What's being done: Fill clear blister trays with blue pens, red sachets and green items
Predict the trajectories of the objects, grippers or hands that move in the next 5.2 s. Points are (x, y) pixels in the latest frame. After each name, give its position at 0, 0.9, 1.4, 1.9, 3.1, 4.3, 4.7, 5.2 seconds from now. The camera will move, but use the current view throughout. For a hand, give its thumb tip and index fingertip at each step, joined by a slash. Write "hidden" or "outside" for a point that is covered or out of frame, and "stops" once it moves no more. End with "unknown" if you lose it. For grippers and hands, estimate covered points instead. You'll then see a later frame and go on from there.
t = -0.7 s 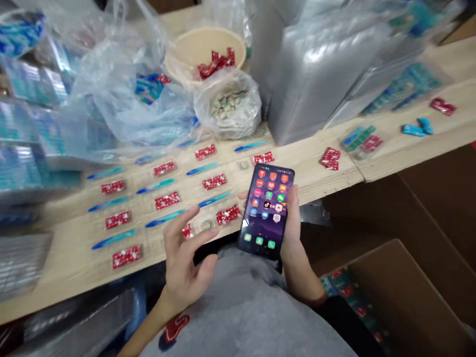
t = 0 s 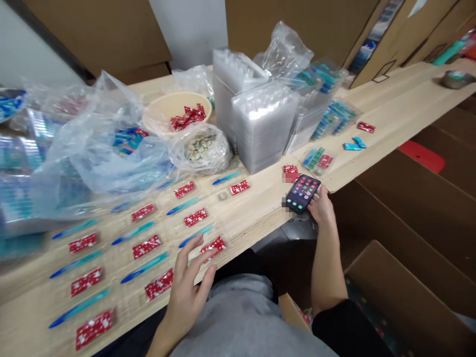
left hand: (208, 263)/(215, 253) (206, 153)/(207, 152) (201, 157)/(200, 154) (203, 150)/(201, 149) (194, 143)/(196, 140) (189, 138)/(190, 140) (192, 142)/(189, 144) (187, 147)/(186, 141)
right hand: (322, 184)/(310, 186) (245, 225)/(241, 219) (244, 224)/(239, 220) (243, 225)/(238, 220) (194, 140)/(197, 142) (193, 139)/(198, 142) (197, 142)/(197, 142) (191, 148)/(191, 145)

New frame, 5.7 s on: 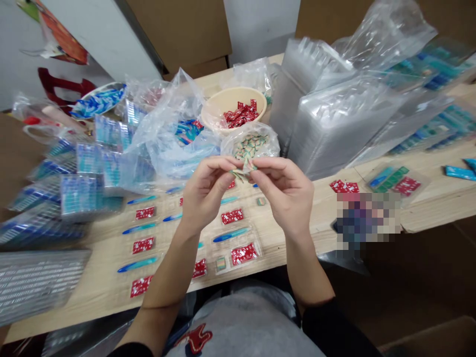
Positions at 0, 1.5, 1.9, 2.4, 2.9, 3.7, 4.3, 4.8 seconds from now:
small green items: (242, 171) (204, 177) (182, 191) (204, 188) (217, 189) (209, 221) (213, 219) (212, 219)
left hand: (234, 175)/(236, 170) (201, 181)/(198, 177) (179, 193)/(183, 182) (200, 189)/(200, 181) (214, 193)/(211, 189) (209, 222)/(207, 220) (211, 220)/(215, 219) (209, 220)/(214, 219)
right hand: (251, 171)/(252, 164) (230, 164)/(226, 162) (244, 159)/(241, 160) (232, 158)/(231, 156) (225, 189)/(220, 188) (216, 221)/(212, 220) (231, 222)/(226, 222) (231, 223)/(226, 223)

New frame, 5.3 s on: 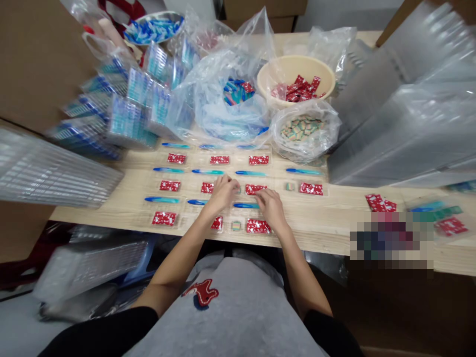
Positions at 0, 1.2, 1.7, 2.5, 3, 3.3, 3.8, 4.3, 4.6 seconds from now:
black smartphone: (387, 239) (387, 239) (387, 239) (392, 254) (376, 254) (327, 236) (306, 233) (298, 233) (300, 230)
left hand: (236, 190)/(239, 190) (90, 283)/(124, 248) (254, 260)/(261, 257) (387, 236)/(376, 250) (368, 247)/(362, 253) (307, 246)/(309, 239) (286, 249)/(290, 236) (279, 249)/(284, 241) (278, 247)/(284, 239)
right hand: (256, 197)/(251, 196) outside/(23, 316) outside/(418, 261) (392, 273)/(379, 269) (376, 280)/(364, 267) (363, 251)/(360, 231) (338, 233)/(349, 220) (346, 239)/(339, 236) (336, 240)/(336, 221)

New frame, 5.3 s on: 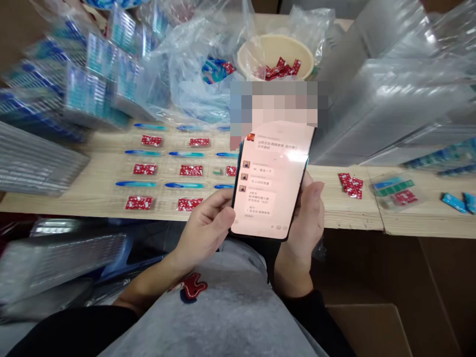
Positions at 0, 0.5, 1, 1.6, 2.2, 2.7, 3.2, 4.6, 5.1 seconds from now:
black smartphone: (269, 174) (287, 176) (260, 155) (252, 161) (253, 160) (255, 163) (259, 162) (277, 181) (282, 185)
left hand: (235, 206)/(249, 195) (241, 212)/(254, 196) (226, 198)/(241, 188) (221, 203)/(237, 190) (219, 204)/(234, 189) (217, 209)/(234, 187) (217, 215)/(238, 187) (232, 225)/(247, 213) (232, 233)/(250, 218)
right hand: (319, 182)/(280, 165) (338, 187)/(286, 167) (260, 220)/(301, 158) (246, 234)/(296, 170) (245, 236)/(300, 171) (245, 240)/(303, 173) (248, 239)/(306, 176) (281, 264)/(307, 168) unknown

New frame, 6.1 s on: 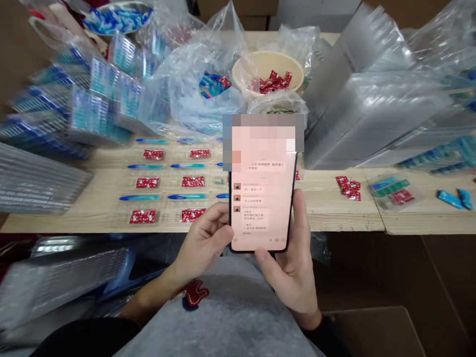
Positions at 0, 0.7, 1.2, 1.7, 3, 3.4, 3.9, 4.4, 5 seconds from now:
black smartphone: (263, 188) (293, 211) (367, 222) (360, 214) stops
left hand: (234, 227)/(246, 214) (273, 225)/(276, 217) (273, 216)/(277, 214) (278, 129)/(282, 128) (279, 125)/(281, 124) (278, 127)/(281, 129) (278, 127)/(282, 131) unknown
right hand: (256, 248)/(296, 193) (315, 212)/(301, 212) (375, 226)/(365, 227) (317, 215)/(319, 206) (288, 212)/(285, 205) (288, 214)/(284, 206) (289, 214)/(284, 207) (290, 215)/(285, 207) (303, 172)/(299, 167)

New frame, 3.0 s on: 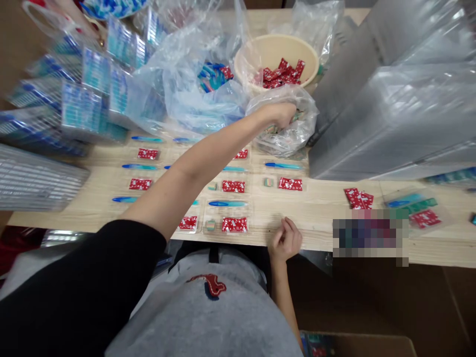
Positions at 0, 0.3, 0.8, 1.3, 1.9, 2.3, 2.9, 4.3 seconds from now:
right hand: (284, 228)/(281, 220) (284, 229)/(280, 220) (285, 230)/(280, 221) (285, 230)/(281, 221) (302, 188)/(299, 181) (282, 120)/(285, 112) (287, 118)/(288, 116) (284, 116)/(287, 103)

